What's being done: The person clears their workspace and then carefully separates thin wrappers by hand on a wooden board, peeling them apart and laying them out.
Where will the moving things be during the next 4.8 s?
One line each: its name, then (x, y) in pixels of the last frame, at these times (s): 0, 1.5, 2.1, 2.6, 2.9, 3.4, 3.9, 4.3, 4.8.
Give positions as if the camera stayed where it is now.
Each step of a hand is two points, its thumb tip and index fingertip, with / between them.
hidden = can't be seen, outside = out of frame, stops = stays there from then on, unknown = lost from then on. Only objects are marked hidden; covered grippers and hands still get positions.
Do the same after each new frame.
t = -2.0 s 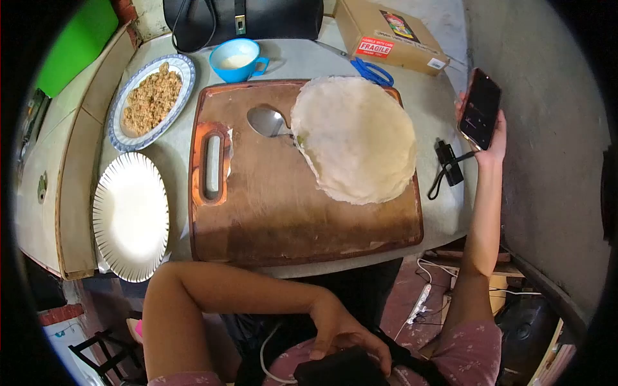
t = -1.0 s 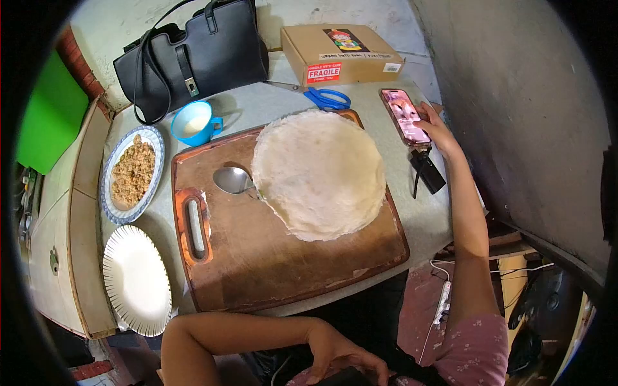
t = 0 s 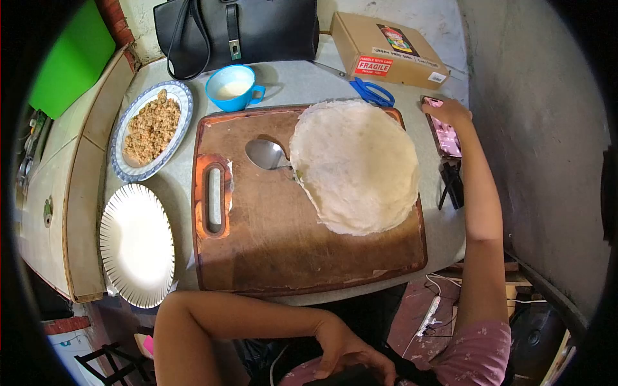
small black device with strap: (453, 184) (454, 185) (459, 212) stops
black power bank with white cable: hidden outside outside (338, 340) (335, 345) (325, 355) (321, 349) hidden hidden
right hand: (421, 111)/(440, 121) (461, 202)/(482, 182) (438, 302)/(446, 273) (356, 357)/(342, 332) (347, 362)/(335, 339) (331, 372)/(331, 342) (330, 368)/(330, 342) (330, 362)/(333, 340) (333, 352)/(336, 331)

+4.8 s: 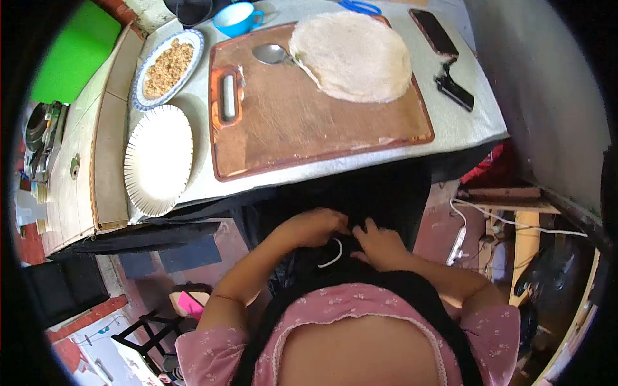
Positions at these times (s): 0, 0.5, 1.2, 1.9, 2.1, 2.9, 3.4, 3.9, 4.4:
metal spoon with green handle: (285, 58) (285, 58) (233, 129) (198, 34) (186, 33) (191, 57) stops
black leather handbag: (193, 10) (193, 10) (193, 10) (193, 10) (193, 10) (193, 10) (193, 10) outside outside
left hand: (329, 233)/(348, 233) (270, 99)/(281, 83) (193, 118)/(205, 112) (141, 84)/(131, 85) (141, 98)/(135, 98) stops
right hand: (355, 256)/(356, 231) (347, 134)/(345, 94) (318, 111)/(316, 81) (221, 52)/(216, 41) (196, 51)/(197, 43) outside (279, 39)/(290, 28) outside outside

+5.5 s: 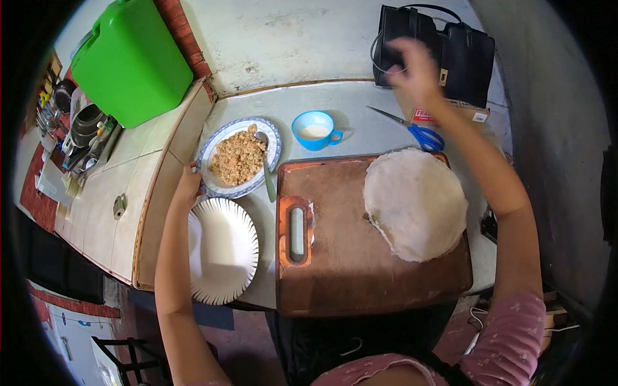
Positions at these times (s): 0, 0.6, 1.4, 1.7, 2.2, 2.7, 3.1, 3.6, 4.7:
blue-rimmed plate of filling: (238, 157) (279, 132) (322, 133) stops
blue cup: (314, 130) (348, 120) (390, 127) stops
blue-handled scissors: (417, 131) (417, 131) (424, 135) (435, 144) stops
white paper plate: (220, 250) (220, 250) (216, 251) (218, 230) (221, 218) stops
stack of round thin wrappers: (415, 204) (415, 204) (415, 204) (415, 204) (421, 207) (406, 246) (406, 249) (397, 258) (397, 256)
left hand: (201, 171)/(198, 162) (241, 144)/(235, 136) (245, 305)/(238, 289) (232, 275)/(237, 259) (373, 253)/(370, 250) (357, 260)/(362, 251) (384, 281)/(348, 239) (370, 283)/(338, 235) (365, 275)/(343, 238)
right hand: (392, 73)/(392, 41) (353, 138)/(359, 84) (423, 143)/(423, 129) (441, 141)/(442, 131) (403, 252)/(403, 237) (393, 303)/(395, 297) (401, 276)/(406, 276) (407, 235)/(413, 231) (406, 227)/(412, 215)

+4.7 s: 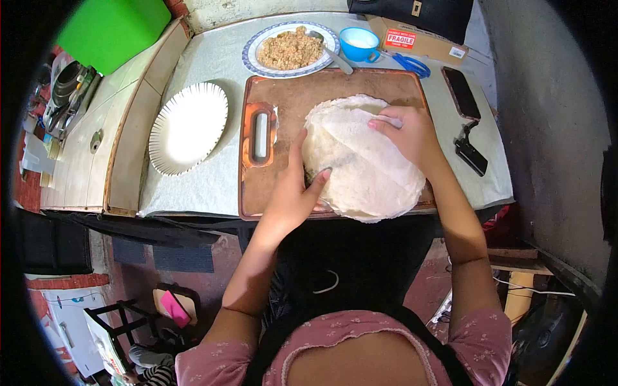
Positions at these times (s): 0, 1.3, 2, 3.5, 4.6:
stack of round thin wrappers: (364, 157) (369, 153) (374, 147) (380, 154) (425, 132)
thin translucent wrapper: hidden hidden hidden (313, 180) (335, 147)
left hand: (329, 172)/(305, 134) (355, 172)/(328, 136) (381, 156)/(344, 114) (279, 181)/(274, 155) (290, 147)/(285, 117)
right hand: (371, 125)/(379, 118) (396, 95)/(405, 102) (385, 109)/(391, 107) (396, 128)/(400, 110) (429, 111)/(431, 91)

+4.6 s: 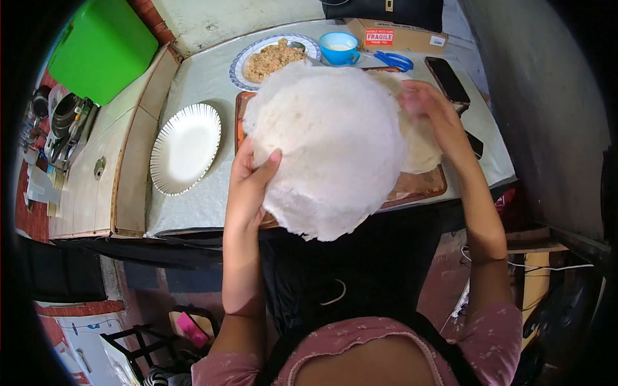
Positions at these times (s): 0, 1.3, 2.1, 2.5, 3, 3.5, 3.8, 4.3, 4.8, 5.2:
stack of round thin wrappers: (410, 121) (395, 119) stops
thin translucent wrapper: (323, 148) (346, 151) (370, 133) (343, 155) (344, 154) (346, 156) (347, 161) (340, 165) (348, 163) (350, 159)
left hand: (280, 153)/(273, 126) (308, 171)/(288, 139) (327, 177)/(331, 168) (335, 181)/(347, 182) (329, 186)/(344, 197) (338, 192)/(340, 196) (341, 204)/(336, 210) (338, 203)/(322, 209) (334, 196)/(316, 176) (321, 194)/(305, 160)
right hand: (411, 99)/(411, 81) (325, 187)/(330, 172) (397, 141)/(398, 140) (352, 187)/(356, 173) (356, 184)/(355, 175) (354, 188)/(342, 170) (348, 186)/(338, 169) (349, 190)/(333, 174) (350, 185)/(337, 169) (351, 179)/(343, 161)

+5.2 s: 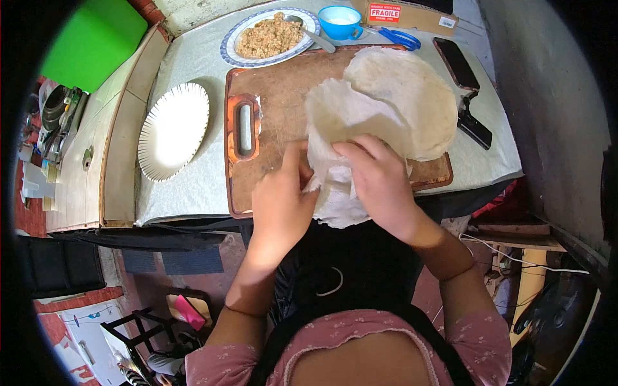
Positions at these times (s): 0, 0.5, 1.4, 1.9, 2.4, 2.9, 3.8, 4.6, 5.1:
thin translucent wrapper: (350, 143) (349, 143) (345, 145) (347, 144) (335, 156) (325, 140) (321, 136) (324, 132) (334, 136)
left hand: (316, 180)/(298, 143) (313, 168)/(306, 128) (309, 162)/(292, 111) (311, 155)/(299, 107) (320, 146)/(287, 109) (308, 147)/(318, 140) (297, 143)/(276, 116) (303, 158)/(255, 108) (310, 177)/(319, 160)
right hand: (350, 165)/(341, 146) (342, 165)/(330, 146) (336, 154)/(323, 136) (320, 156)/(326, 151) (351, 148)/(356, 109) (335, 169)/(320, 152) (348, 176)/(333, 168) (354, 181)/(347, 177) (355, 178)/(351, 169)

